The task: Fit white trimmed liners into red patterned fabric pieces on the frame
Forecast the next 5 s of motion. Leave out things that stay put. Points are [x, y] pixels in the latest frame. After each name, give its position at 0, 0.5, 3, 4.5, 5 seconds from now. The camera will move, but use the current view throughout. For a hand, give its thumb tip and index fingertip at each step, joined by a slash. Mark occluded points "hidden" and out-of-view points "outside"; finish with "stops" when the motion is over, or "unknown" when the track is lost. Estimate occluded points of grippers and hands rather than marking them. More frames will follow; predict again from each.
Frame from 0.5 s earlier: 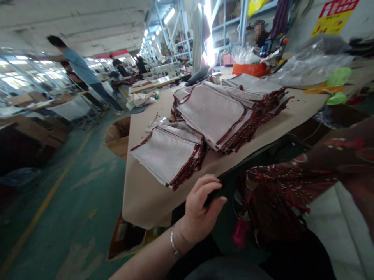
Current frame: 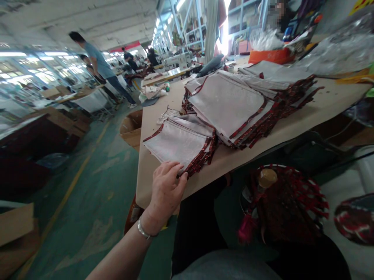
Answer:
red patterned fabric sleeve with white lining: [178, 145] [177, 147] [269, 185] [264, 180] [271, 198]
left hand: [184, 172]/[184, 168] [182, 170]/[187, 172] [253, 187]/[247, 170] [236, 186]/[232, 188] [181, 188]/[184, 185]

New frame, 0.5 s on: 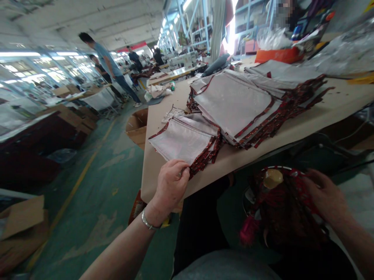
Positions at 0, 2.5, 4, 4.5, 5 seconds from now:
red patterned fabric sleeve with white lining: [182, 145] [274, 186] [269, 179] [275, 198] [281, 217]
left hand: [187, 168]/[191, 170] [257, 188]/[250, 171] [240, 186]/[235, 188] [185, 185]/[189, 182] [181, 172]/[184, 167]
right hand: [304, 178]/[303, 172] [263, 185]/[259, 186] [276, 192]/[270, 179] unknown

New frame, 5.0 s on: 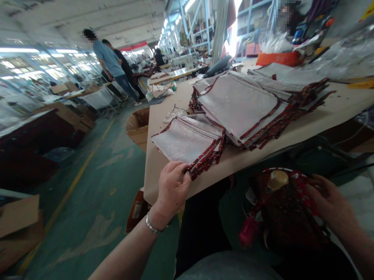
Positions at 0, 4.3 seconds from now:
red patterned fabric sleeve with white lining: [184, 143] [287, 215]

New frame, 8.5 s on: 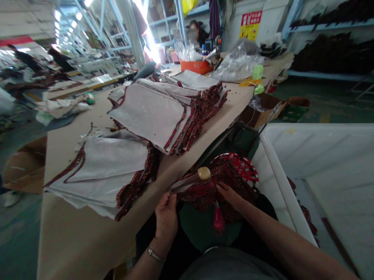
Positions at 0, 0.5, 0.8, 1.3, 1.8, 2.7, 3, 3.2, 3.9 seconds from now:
red patterned fabric sleeve with white lining: [198, 191] [203, 196] [208, 200] [210, 220] stops
red patterned fabric sleeve with white lining: [102, 170] [102, 170] [102, 170] [102, 170] [91, 169] [93, 168] [91, 167] [85, 168] [78, 197]
left hand: [177, 191]/[178, 192] [148, 194]/[156, 186] [113, 191]/[118, 187] [143, 159]/[143, 154] [145, 161]/[145, 161] [144, 163]/[144, 167] [143, 164]/[144, 168] [133, 166]/[138, 169] [85, 248]/[105, 242]

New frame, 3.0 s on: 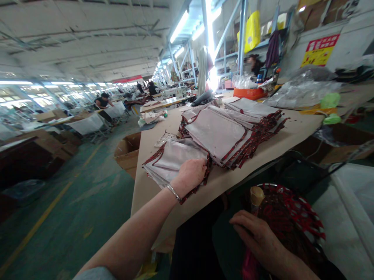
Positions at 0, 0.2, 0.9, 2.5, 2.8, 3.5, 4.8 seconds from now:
red patterned fabric sleeve with white lining: [176, 159] [176, 158] [173, 175] [259, 191] [254, 214] [245, 187] [282, 220]
left hand: [204, 166]/[203, 170] [200, 166]/[201, 169] [174, 209]/[182, 211] [246, 181]/[247, 186] unknown
right hand: [236, 227]/[230, 229] [231, 216]/[225, 218] [203, 173]/[198, 173] [264, 180]/[257, 183] [256, 216]/[255, 215] [262, 198]/[256, 198] [285, 205]/[289, 200]

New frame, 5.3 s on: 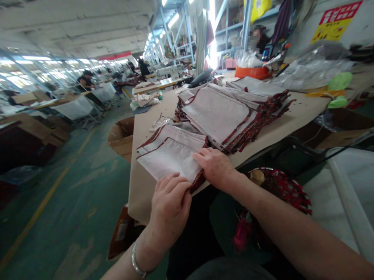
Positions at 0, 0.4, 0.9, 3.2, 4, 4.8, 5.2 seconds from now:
red patterned fabric sleeve with white lining: [172, 161] [205, 173] [258, 224] [252, 169] [270, 162] [272, 216] [272, 216]
left hand: [184, 188]/[191, 187] [209, 199]/[207, 200] [251, 211]/[246, 222] [240, 168]/[240, 166] [239, 182]/[235, 176] [182, 174]/[186, 172] [180, 176]/[187, 176]
right hand: [201, 163]/[195, 161] [251, 211]/[238, 206] [266, 209]/[257, 215] [255, 177]/[251, 177] [274, 174]/[271, 173] [284, 184]/[285, 180] [199, 176]/[193, 175]

